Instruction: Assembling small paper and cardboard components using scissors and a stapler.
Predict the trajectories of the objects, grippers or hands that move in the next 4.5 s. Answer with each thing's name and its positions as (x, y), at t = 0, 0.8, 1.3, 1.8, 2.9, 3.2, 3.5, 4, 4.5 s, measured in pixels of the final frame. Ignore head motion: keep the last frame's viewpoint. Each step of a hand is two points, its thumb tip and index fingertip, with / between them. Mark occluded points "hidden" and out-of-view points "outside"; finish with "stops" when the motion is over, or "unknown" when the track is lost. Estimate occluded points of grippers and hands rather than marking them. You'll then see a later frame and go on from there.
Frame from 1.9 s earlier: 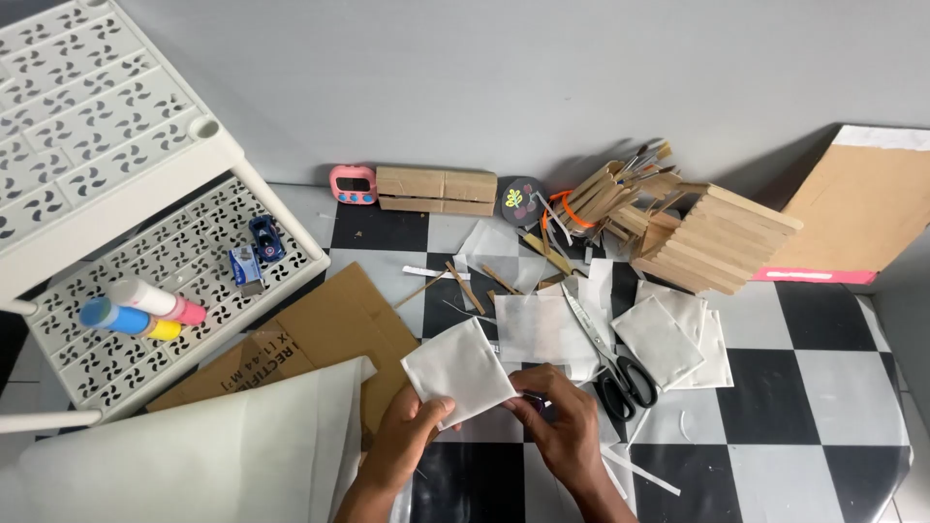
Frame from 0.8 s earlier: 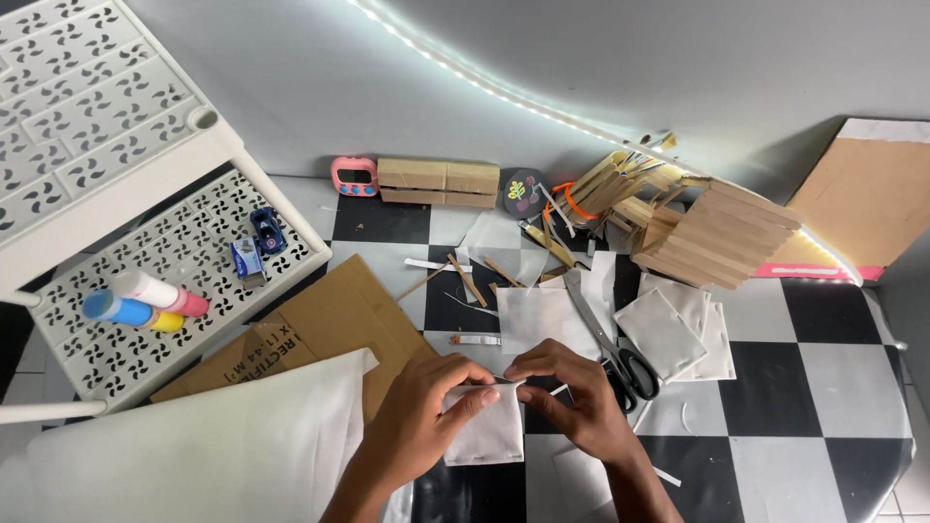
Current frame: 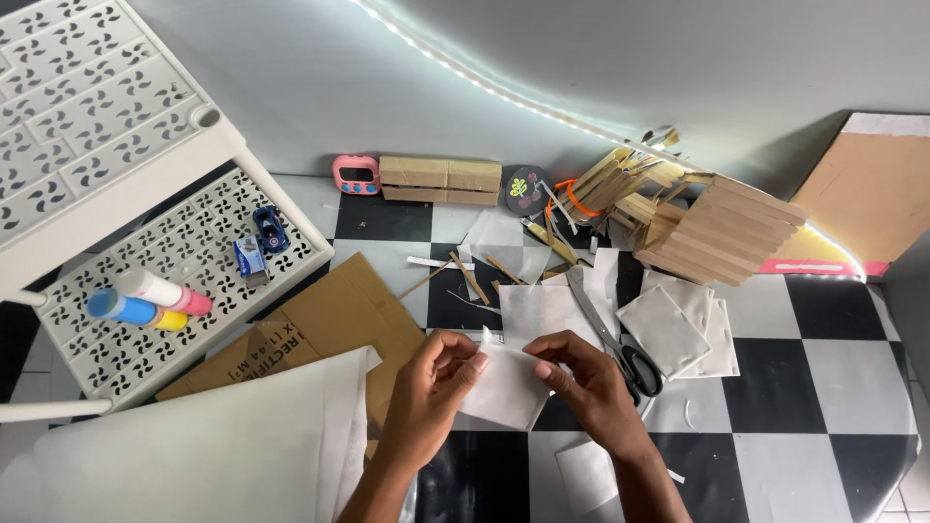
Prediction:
white pouch with printed insert: (503, 385) (492, 352) (481, 352) (483, 349) (496, 430) stops
left hand: (482, 359)/(479, 362) (500, 376)/(504, 379) (519, 378)/(524, 381) (520, 388)/(524, 390) (507, 393)/(507, 383) (517, 401)/(511, 388) (514, 397)/(509, 387) (507, 400)/(510, 394) (502, 393)/(509, 387)
right hand: (537, 363)/(527, 356) (535, 388)/(542, 358) (528, 378)/(527, 362) (535, 365)/(529, 353) (519, 390)/(511, 380) (515, 389)/(520, 389) stops

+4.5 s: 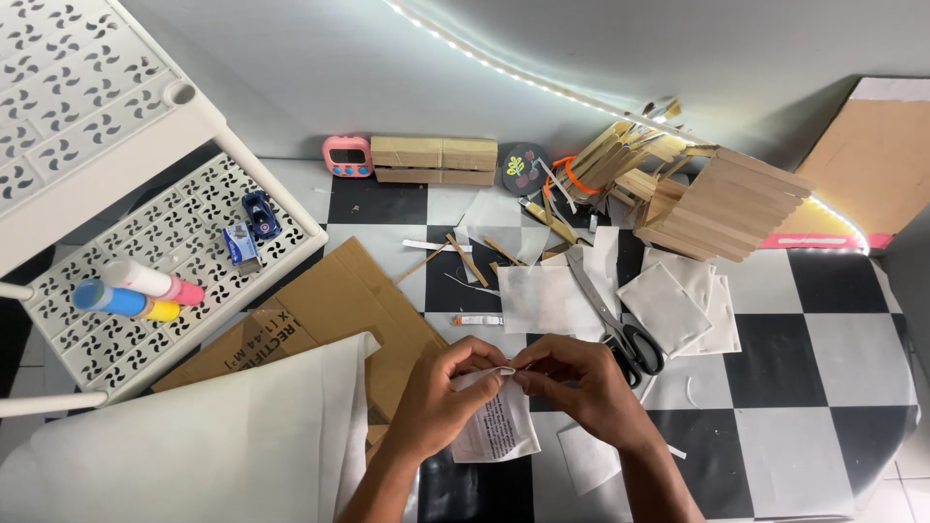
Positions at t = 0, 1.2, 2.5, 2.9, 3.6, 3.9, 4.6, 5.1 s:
white pouch with printed insert: (493, 418) (497, 426) (491, 415) (493, 420) (494, 410) (492, 390) (503, 340) (509, 317)
left hand: (502, 376)/(509, 369) (505, 383)/(511, 383) (496, 368)/(499, 369) (497, 374)/(499, 374) (503, 370)/(495, 372) (499, 365)/(493, 361) (497, 360)/(499, 379) (520, 383)/(509, 393)

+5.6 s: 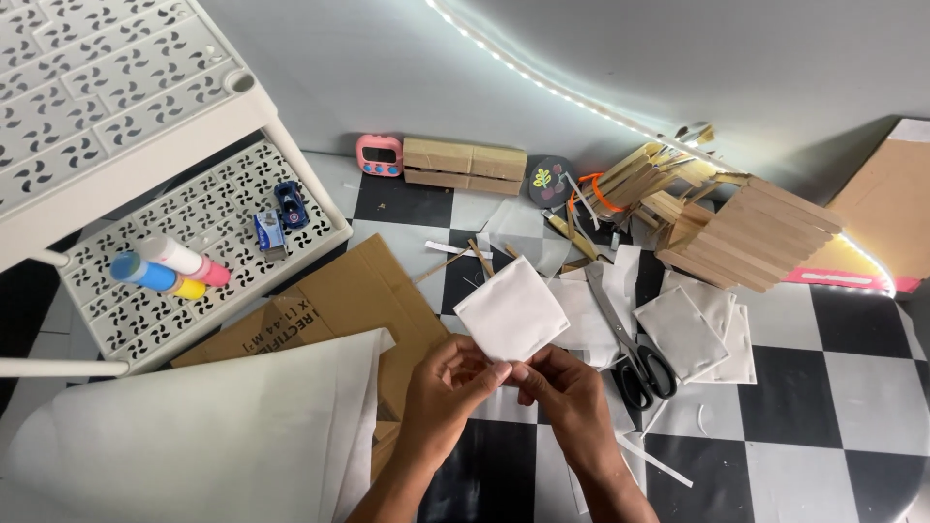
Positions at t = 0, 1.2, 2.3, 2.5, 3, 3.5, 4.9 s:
white pouch with printed insert: (511, 311) (487, 328) (513, 342) (515, 346) (527, 330) stops
small purple stapler: hidden (506, 375) (520, 386) (520, 388) (520, 373) (516, 368) (508, 384)
left hand: (507, 368)/(497, 361) (487, 365)/(489, 357) (503, 370)/(511, 354) (505, 374)/(511, 350) (526, 383)/(518, 341) (521, 373)/(514, 361) (523, 392)/(455, 300)
right hand: (513, 366)/(514, 377) (502, 392)/(512, 359) (511, 402)/(511, 365) (511, 400)/(515, 368) (522, 383)/(528, 355) (517, 375)/(526, 352) (549, 367)/(541, 373)

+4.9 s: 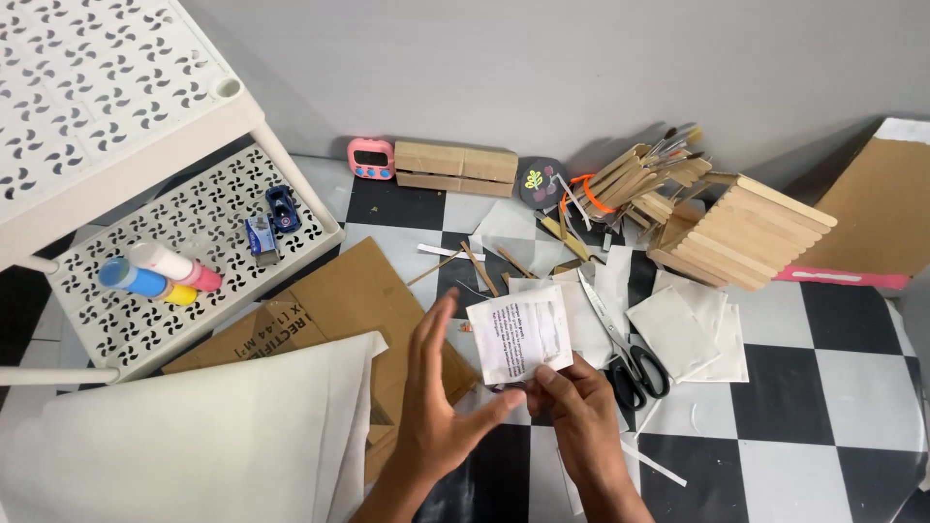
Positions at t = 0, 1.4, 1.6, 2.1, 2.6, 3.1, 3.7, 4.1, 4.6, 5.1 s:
white pouch with printed insert: (519, 334) (505, 340) (506, 342) (504, 339) (500, 337) (511, 334) (498, 342) stops
small purple stapler: (501, 386) hidden hidden hidden hidden (521, 385) hidden hidden hidden (515, 388)
left hand: (515, 394)/(447, 302) (514, 377)/(517, 370) (516, 377)/(519, 372) (510, 376)/(512, 373) (512, 375)/(515, 368) (516, 372)/(515, 354) (510, 368)/(516, 374) (519, 371)/(524, 369) (511, 382)/(507, 387) (506, 378)/(504, 375)
right hand: (542, 369)/(534, 375) (527, 372)/(521, 370) (531, 369)/(523, 374) (529, 369)/(518, 370) (527, 369)/(519, 370) (531, 370)/(536, 379) (521, 369)/(528, 379) (528, 369)/(529, 386) (521, 373)/(523, 385) (533, 369)/(534, 404)

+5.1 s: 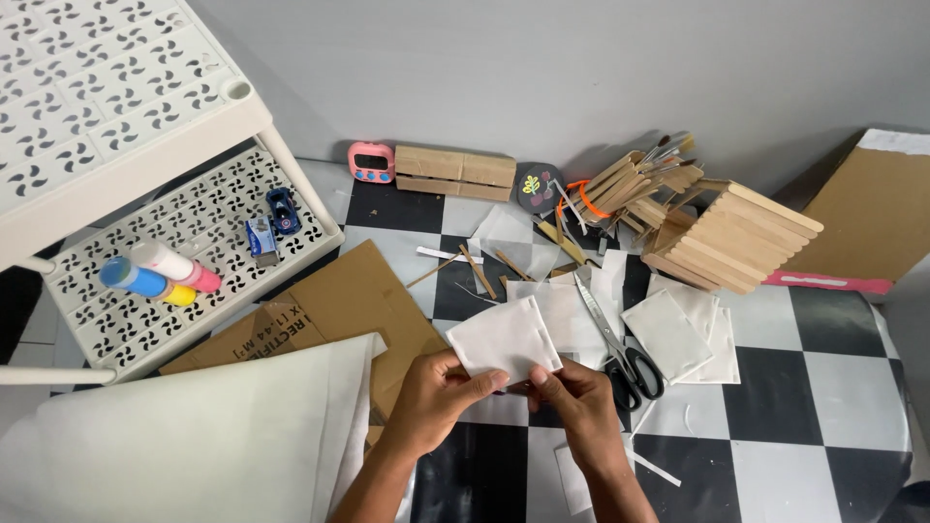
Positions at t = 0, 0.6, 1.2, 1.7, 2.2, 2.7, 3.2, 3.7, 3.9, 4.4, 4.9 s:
white pouch with printed insert: (503, 343) (508, 349) (498, 337) (480, 330) (492, 343) (495, 344) (498, 352) stops
left hand: (506, 377)/(503, 375) (507, 383)/(505, 377) (500, 367)/(491, 351) (483, 358)/(474, 332) (502, 370)/(493, 349) (503, 374)/(494, 346) (505, 381)/(499, 356) (502, 381)/(497, 363) (503, 380)/(500, 364) (505, 381)/(502, 362) (500, 372)/(497, 348)
right hand: (532, 369)/(533, 403) (541, 373)/(534, 398) (534, 367)/(527, 370) (499, 389)/(508, 368) (509, 392)/(515, 366) (509, 399)/(513, 362) (510, 401)/(512, 362) (509, 402)/(512, 360) (510, 399)/(513, 361) (511, 400)/(517, 358) (513, 394)/(519, 353)

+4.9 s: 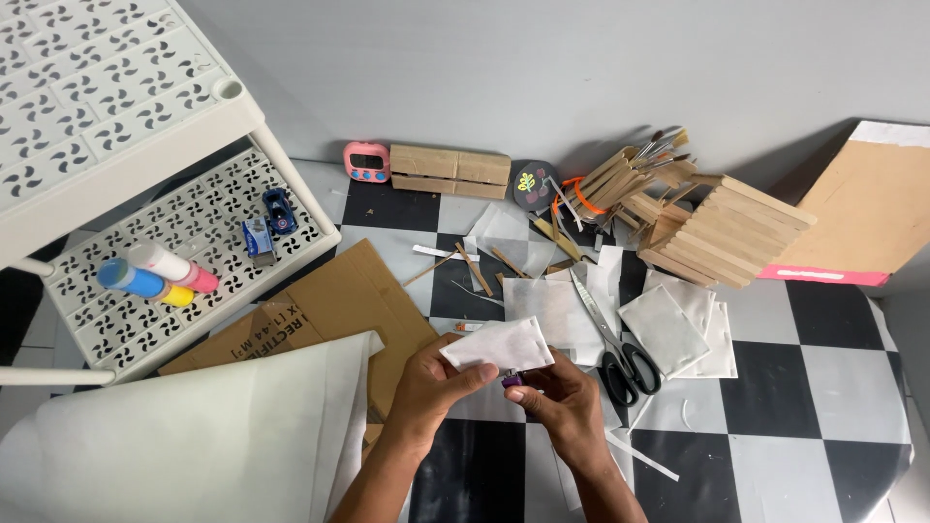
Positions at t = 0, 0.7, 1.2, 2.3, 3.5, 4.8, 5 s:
white pouch with printed insert: (497, 347) (497, 343) (481, 334) (486, 411) (498, 356) (519, 336) (515, 338)
small purple stapler: (513, 379) (509, 366) (537, 364) (559, 399) (570, 380) stops
left hand: (495, 368)/(492, 344) (525, 379)/(522, 356) (468, 356)/(477, 345) (499, 380)/(491, 356) (495, 359)/(486, 358) (527, 370)/(511, 337) (520, 370)/(505, 337)
right hand: (509, 390)/(514, 349) (509, 370)/(511, 349) (550, 359)/(530, 340) (513, 402)/(517, 393) (525, 368)/(535, 382) (540, 360)/(545, 387) (537, 362)/(535, 384)

